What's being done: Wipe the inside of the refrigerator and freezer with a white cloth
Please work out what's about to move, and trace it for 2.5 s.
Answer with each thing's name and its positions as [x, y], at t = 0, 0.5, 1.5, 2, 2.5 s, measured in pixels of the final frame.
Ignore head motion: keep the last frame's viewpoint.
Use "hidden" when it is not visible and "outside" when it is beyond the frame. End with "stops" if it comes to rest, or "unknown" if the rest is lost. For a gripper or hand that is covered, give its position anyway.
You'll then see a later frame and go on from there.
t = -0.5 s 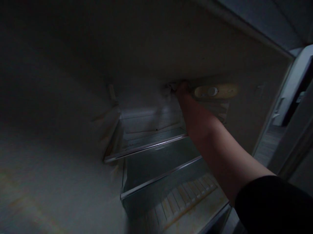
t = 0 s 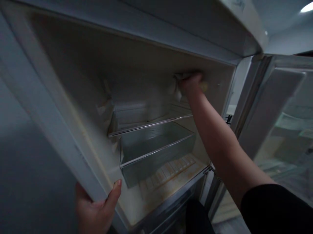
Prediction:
white cloth: hidden [254, 75] [197, 95] [206, 97] [204, 107]

